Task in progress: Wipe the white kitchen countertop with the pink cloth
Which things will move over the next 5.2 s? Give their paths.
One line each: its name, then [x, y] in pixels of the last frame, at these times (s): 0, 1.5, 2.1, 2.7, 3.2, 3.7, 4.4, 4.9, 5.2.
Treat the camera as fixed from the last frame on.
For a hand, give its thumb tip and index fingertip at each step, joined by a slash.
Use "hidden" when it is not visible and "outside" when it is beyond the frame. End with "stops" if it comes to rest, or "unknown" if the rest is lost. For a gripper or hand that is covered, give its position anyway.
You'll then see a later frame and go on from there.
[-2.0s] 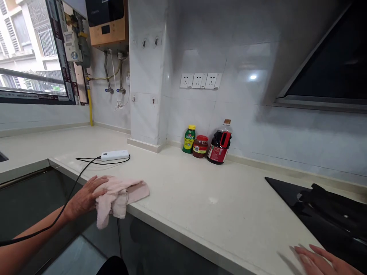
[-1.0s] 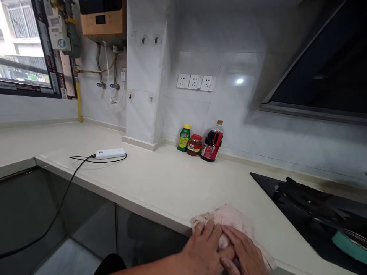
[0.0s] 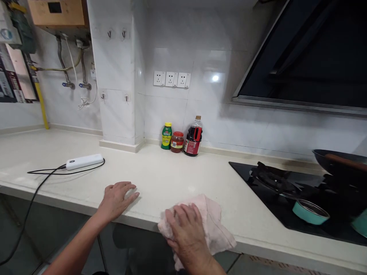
pink cloth: [202, 228] [259, 224] [237, 187] [165, 191] [188, 177] [202, 168] [138, 179] [173, 171] [187, 167]
left hand: [136, 193]/[136, 190] [136, 195]/[136, 191] [137, 195]/[138, 190] [136, 194]/[135, 190] [136, 198]/[136, 191] [138, 199]/[138, 191] [132, 193]/[131, 182] [115, 194]/[116, 187] [107, 188]/[110, 182]
right hand: [168, 234]/[165, 214] [262, 222]/[256, 208] [222, 187]/[225, 181] [159, 208]/[154, 197] unknown

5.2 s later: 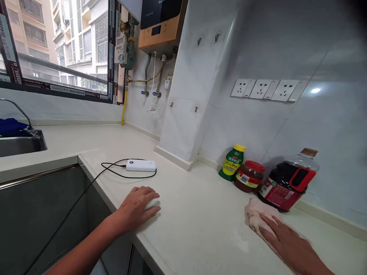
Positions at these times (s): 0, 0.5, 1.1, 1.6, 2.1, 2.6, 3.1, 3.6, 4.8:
pink cloth: [268, 223] [241, 200] [202, 176] [169, 189] [155, 199] [237, 198] [212, 199] [181, 201] hidden
left hand: [158, 210]/[161, 201] [157, 210]/[161, 201] [156, 204]/[157, 197] [152, 193]/[154, 183] [150, 191]/[154, 185] [154, 197]/[154, 192] [153, 198]/[154, 196] [149, 191]/[151, 191] [158, 198]/[155, 197]
right hand: [262, 230]/[260, 217] [226, 194]/[229, 191] [189, 174]/[195, 169] [163, 208]/[159, 196] [148, 212]/[141, 196] [228, 196]/[230, 190] unknown

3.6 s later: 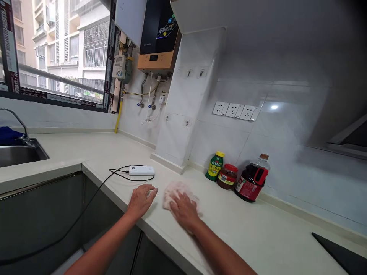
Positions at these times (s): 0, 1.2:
left hand: [155, 190]/[155, 190] [162, 195]/[158, 195]

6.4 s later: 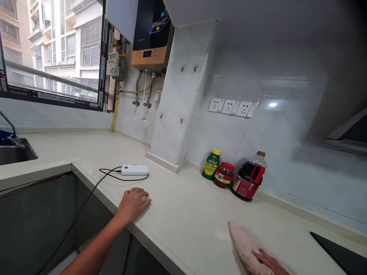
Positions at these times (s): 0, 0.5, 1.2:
pink cloth: [195, 218] [198, 204] [169, 183]

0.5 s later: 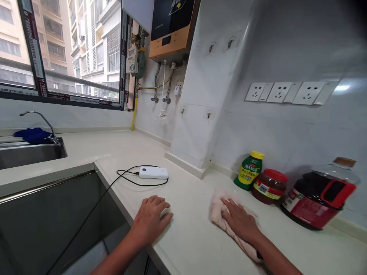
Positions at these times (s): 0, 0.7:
pink cloth: [231, 222] [192, 190]
right hand: [225, 212]/[223, 201] [185, 186]/[186, 179]

